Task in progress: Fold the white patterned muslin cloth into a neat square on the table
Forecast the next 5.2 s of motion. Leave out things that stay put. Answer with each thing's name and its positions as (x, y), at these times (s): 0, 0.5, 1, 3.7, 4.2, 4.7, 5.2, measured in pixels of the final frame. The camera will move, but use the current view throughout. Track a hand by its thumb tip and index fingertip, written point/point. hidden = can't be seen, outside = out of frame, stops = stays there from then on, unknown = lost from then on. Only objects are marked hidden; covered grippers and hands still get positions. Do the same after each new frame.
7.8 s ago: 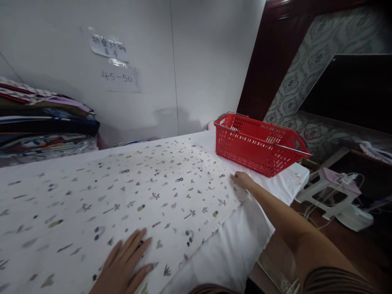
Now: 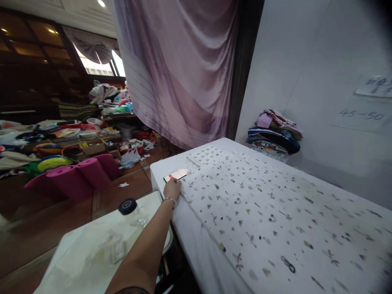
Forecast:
white patterned muslin cloth: (282, 216) (283, 214) (286, 216) (338, 245) outside outside outside
left hand: (179, 182)/(179, 182) (178, 180)/(179, 182) (189, 173)/(190, 175) (307, 162)/(307, 160) outside outside outside

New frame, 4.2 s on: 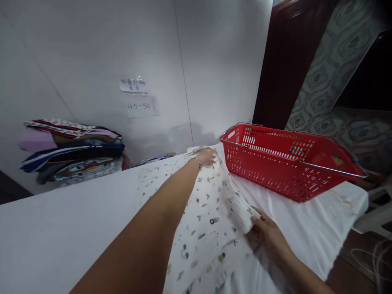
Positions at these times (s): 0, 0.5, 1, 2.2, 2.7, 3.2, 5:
white patterned muslin cloth: (199, 212) (192, 210) (190, 219) (183, 222) (183, 227) (184, 224) (119, 210)
left hand: (214, 150)/(213, 151) (182, 256)/(185, 254) outside outside outside outside unknown
right hand: (250, 216)/(247, 205) (256, 218)/(255, 210) (262, 217)/(258, 207) (272, 229)/(266, 221) (270, 228)/(272, 235) (265, 224)/(265, 224) (217, 131)/(220, 131)

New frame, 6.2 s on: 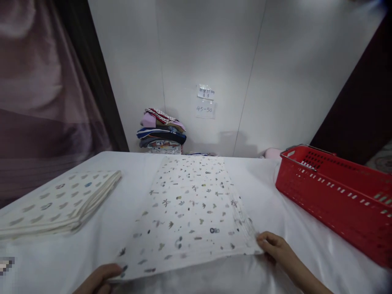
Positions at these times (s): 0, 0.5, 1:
right hand: (259, 239)/(262, 246) (256, 255)/(258, 261) (250, 227)/(248, 229)

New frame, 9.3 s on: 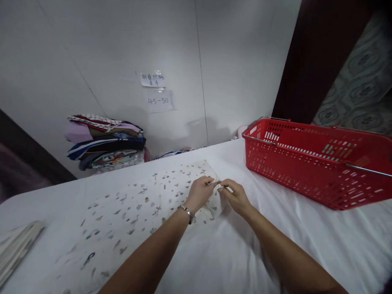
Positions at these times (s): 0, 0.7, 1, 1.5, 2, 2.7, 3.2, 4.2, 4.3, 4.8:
white patterned muslin cloth: (144, 211) (141, 213) (140, 214) (141, 217) (139, 222) (137, 224) (136, 223) (144, 220) (144, 220) (141, 223)
left hand: (216, 182)/(216, 187) (216, 187)/(218, 194) (219, 192)/(220, 195) (219, 191)/(223, 192) (201, 205)/(199, 196) (203, 210)/(205, 210) (202, 207)/(202, 206) (173, 229)/(179, 220) (170, 230)/(177, 217) (180, 227)/(182, 225)
right hand: (221, 188)/(218, 188) (221, 187)/(220, 188) (221, 186)/(220, 185) (222, 189)/(218, 186) (226, 186)/(225, 185) (226, 188)/(224, 186) (227, 188)/(226, 185) (229, 185)/(229, 181) stops

